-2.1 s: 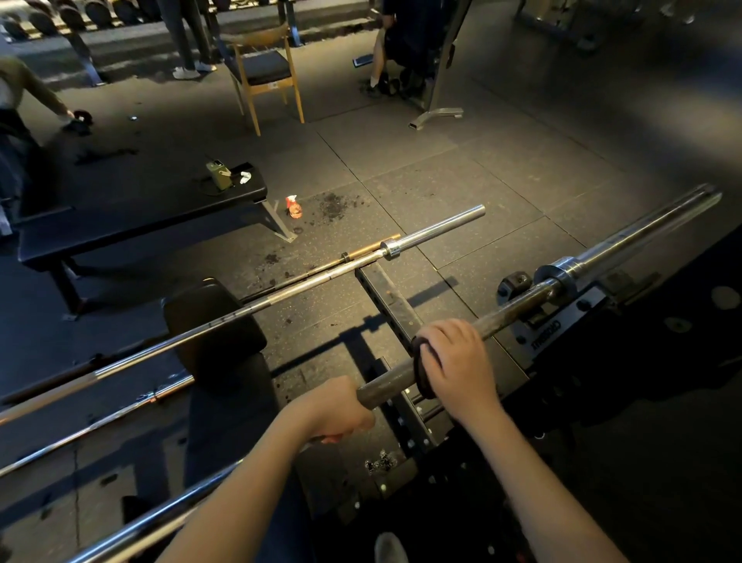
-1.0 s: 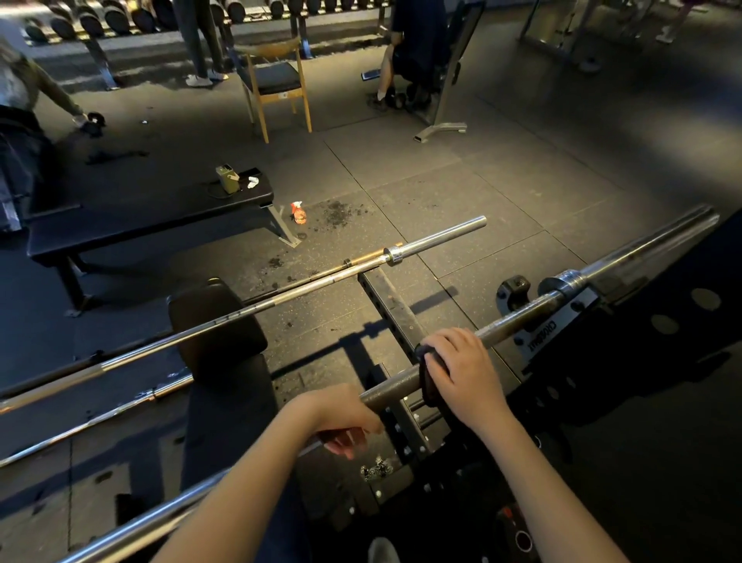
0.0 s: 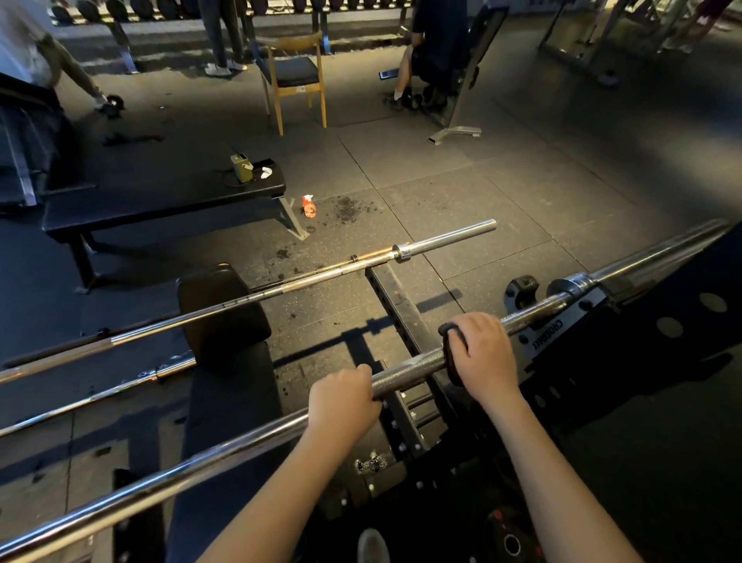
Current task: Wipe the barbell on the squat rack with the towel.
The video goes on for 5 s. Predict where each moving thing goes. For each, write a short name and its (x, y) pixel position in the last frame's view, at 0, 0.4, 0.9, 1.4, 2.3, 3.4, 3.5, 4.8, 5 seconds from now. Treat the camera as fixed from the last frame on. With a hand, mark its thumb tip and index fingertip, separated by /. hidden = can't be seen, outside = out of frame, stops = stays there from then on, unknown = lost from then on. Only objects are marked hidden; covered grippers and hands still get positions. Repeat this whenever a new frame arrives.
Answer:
red and black towel: (454, 352) (462, 346) (434, 359) (416, 371) (407, 367) (402, 369) (408, 372) (421, 354) (386, 374)
left hand: (380, 387)/(371, 373) (374, 405)/(358, 403) (369, 379)/(356, 378) (362, 400)/(349, 394) stops
right hand: (452, 329)/(447, 329) (458, 321)/(455, 321) (430, 327)/(426, 330) (405, 352)/(402, 346) (400, 336)/(405, 344) (420, 372)/(414, 350) (435, 372)/(423, 358) (417, 335)/(420, 337) (381, 367)/(385, 368)

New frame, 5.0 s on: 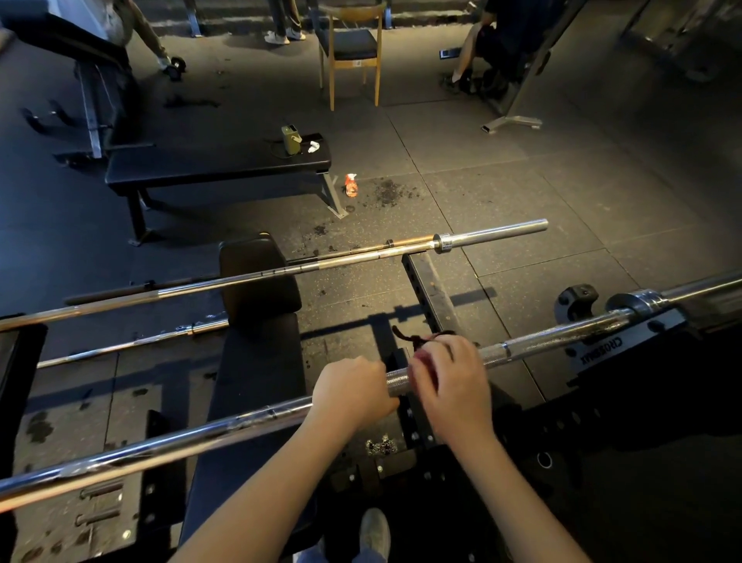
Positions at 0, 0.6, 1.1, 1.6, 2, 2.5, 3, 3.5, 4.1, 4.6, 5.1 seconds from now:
red and black towel: (422, 366) (461, 352) (439, 358) (431, 373) (446, 362) (450, 366) (434, 358) (416, 373) (361, 399) (368, 391) (278, 419)
left hand: (398, 384)/(380, 376) (397, 383)/(382, 376) (395, 375)/(378, 375) (396, 370)/(382, 367) (395, 393)/(387, 377) (393, 373)/(380, 375) (392, 371)/(377, 374) (333, 416)/(316, 366) (250, 419)/(234, 427) (244, 425)/(234, 422) (210, 427)/(196, 424)
right hand: (418, 358)/(421, 360) (469, 329)/(466, 336) (435, 344)/(436, 349) (425, 362)/(424, 360) (441, 362)/(440, 344) (450, 342)/(447, 345) (428, 348)/(427, 353) (413, 354)/(413, 358) (356, 383)/(355, 380) (362, 376)/(365, 374) (272, 408)/(279, 403)

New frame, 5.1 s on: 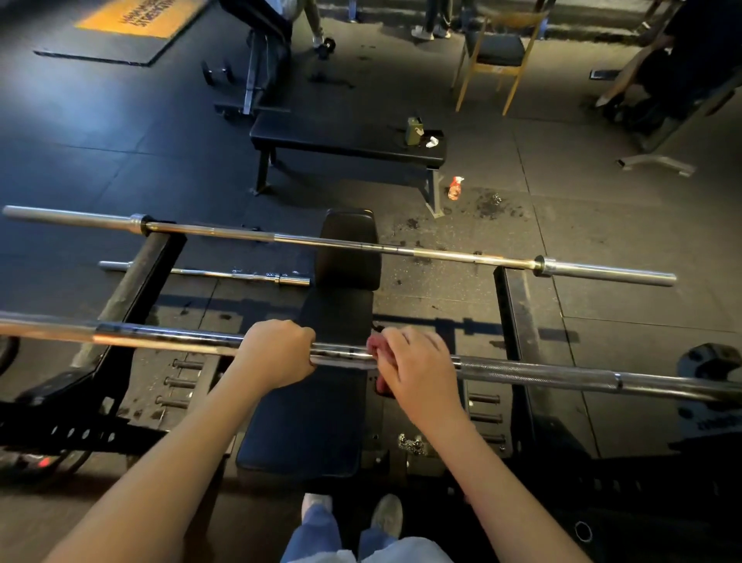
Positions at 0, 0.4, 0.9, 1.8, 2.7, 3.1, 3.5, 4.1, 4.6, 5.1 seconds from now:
red and black towel: (380, 361) (356, 356) (390, 362) (368, 380) (346, 374) (336, 357) (332, 363) (301, 377) (272, 351) (282, 374)
left hand: (318, 349)/(307, 343) (320, 348)/(306, 343) (320, 347)/(306, 344) (322, 346)/(304, 345) (320, 344)/(304, 346) (294, 362)/(303, 326) (257, 350)/(249, 347) (263, 341)/(247, 341) (255, 355)/(257, 339) (200, 336)/(196, 335)
right hand: (380, 349)/(382, 349) (354, 363)/(352, 326) (380, 391)/(376, 326) (361, 385)/(354, 369) (326, 356)/(339, 354) (331, 353)/(345, 357) (322, 355)/(333, 352) (284, 368)/(289, 356) (271, 340)/(285, 347) (261, 371)/(266, 359)

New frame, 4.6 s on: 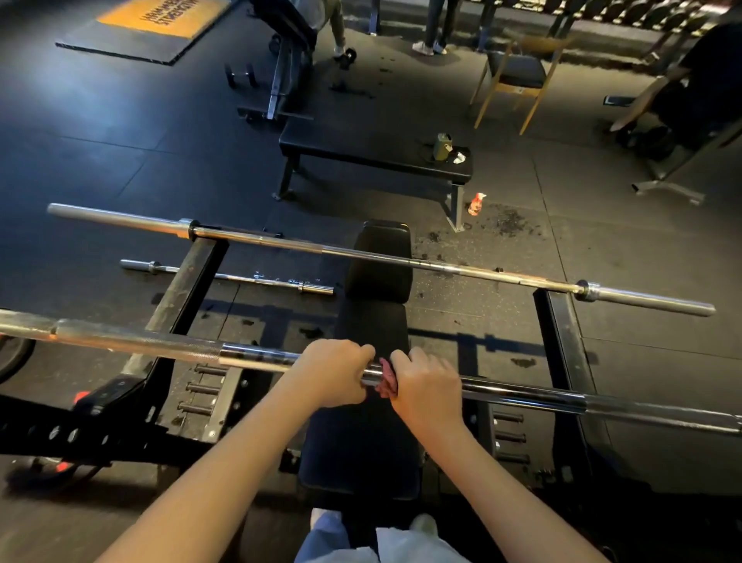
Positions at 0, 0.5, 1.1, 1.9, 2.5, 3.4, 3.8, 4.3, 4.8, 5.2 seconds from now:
red and black towel: (387, 378) (399, 403) (368, 396) (364, 381) (370, 379) (386, 372) (363, 366) (309, 356) (327, 357) (308, 357)
left hand: (369, 382)/(368, 364) (311, 359)/(304, 357) (314, 362)/(303, 363) (307, 346)/(304, 335) (301, 348)/(297, 342) (298, 347)/(290, 342) (301, 345)/(291, 342) (302, 342)/(294, 340) (298, 347)/(297, 337) (246, 341)/(241, 333)
right hand: (385, 366)/(400, 375) (379, 399)/(377, 385) (343, 393)/(348, 381) (342, 383)/(336, 363) (342, 368)/(338, 360) (353, 368)/(340, 355) (334, 361)/(329, 355) (310, 369)/(316, 357) (312, 351)/(324, 352) (297, 354)/(307, 351)

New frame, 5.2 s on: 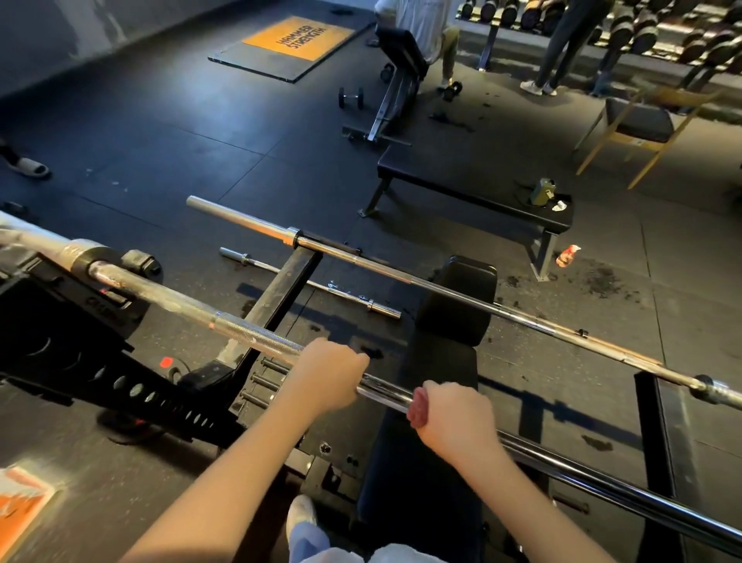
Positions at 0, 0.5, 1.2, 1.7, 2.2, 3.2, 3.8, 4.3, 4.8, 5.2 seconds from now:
red and black towel: (419, 407) (415, 405) (376, 387) (378, 386) (337, 371) (312, 376) (298, 367) (314, 371) (293, 346) (298, 335)
left hand: (360, 375)/(356, 365) (359, 373)/(352, 367) (355, 372)/(354, 364) (219, 353)/(241, 310) (241, 346)/(236, 331) (245, 332)/(240, 320) (246, 329)/(241, 320) stops
right hand: (409, 402)/(417, 400) (404, 402)/(415, 390) (368, 380)/(380, 375) (368, 379)/(378, 378) (326, 355)/(338, 354) (286, 330)/(287, 354) (287, 351)/(290, 351) (313, 379)/(308, 328) (297, 322)/(289, 281) (305, 324)/(290, 292)

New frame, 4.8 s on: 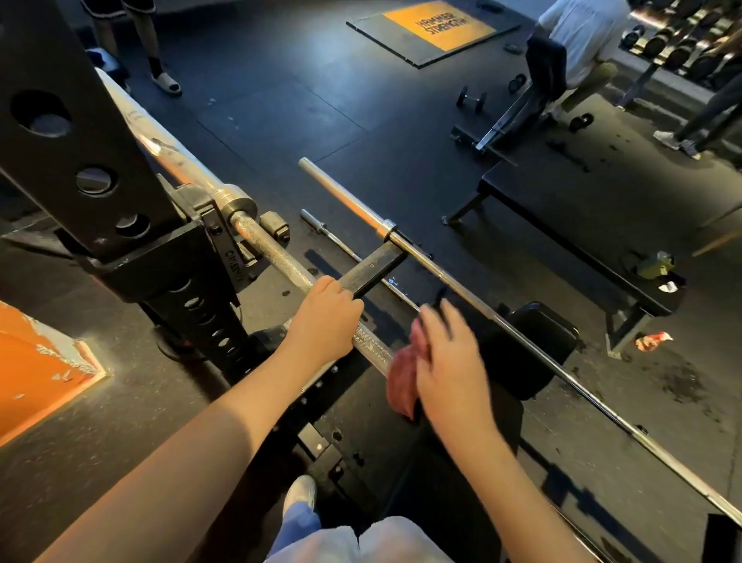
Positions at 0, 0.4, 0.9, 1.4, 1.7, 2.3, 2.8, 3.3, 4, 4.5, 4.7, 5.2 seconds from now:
red and black towel: (406, 374) (418, 367) (401, 386) (397, 381) (364, 339) (389, 377) (381, 360) (360, 345) (348, 331) (344, 324) (340, 329) (362, 338)
left hand: (355, 326)/(352, 317) (354, 325)/(352, 320) (354, 327)/(352, 316) (352, 329)/(350, 320) (353, 322)/(352, 319) (356, 327)/(353, 316) (344, 325)/(354, 311) (339, 319)/(342, 308) (268, 289)/(284, 268) (271, 274)/(281, 253) (274, 267)/(279, 253) (282, 267)/(293, 250)
right hand: (418, 350)/(421, 303) (429, 358)/(423, 318) (388, 397)/(396, 334) (389, 388)/(385, 353) (362, 334)/(356, 344) (378, 379)/(386, 347) (365, 353)/(378, 340) (354, 321)/(356, 335) (342, 311)/(342, 328) (326, 316)/(332, 327) (327, 342)/(344, 322) (335, 349)/(337, 345)

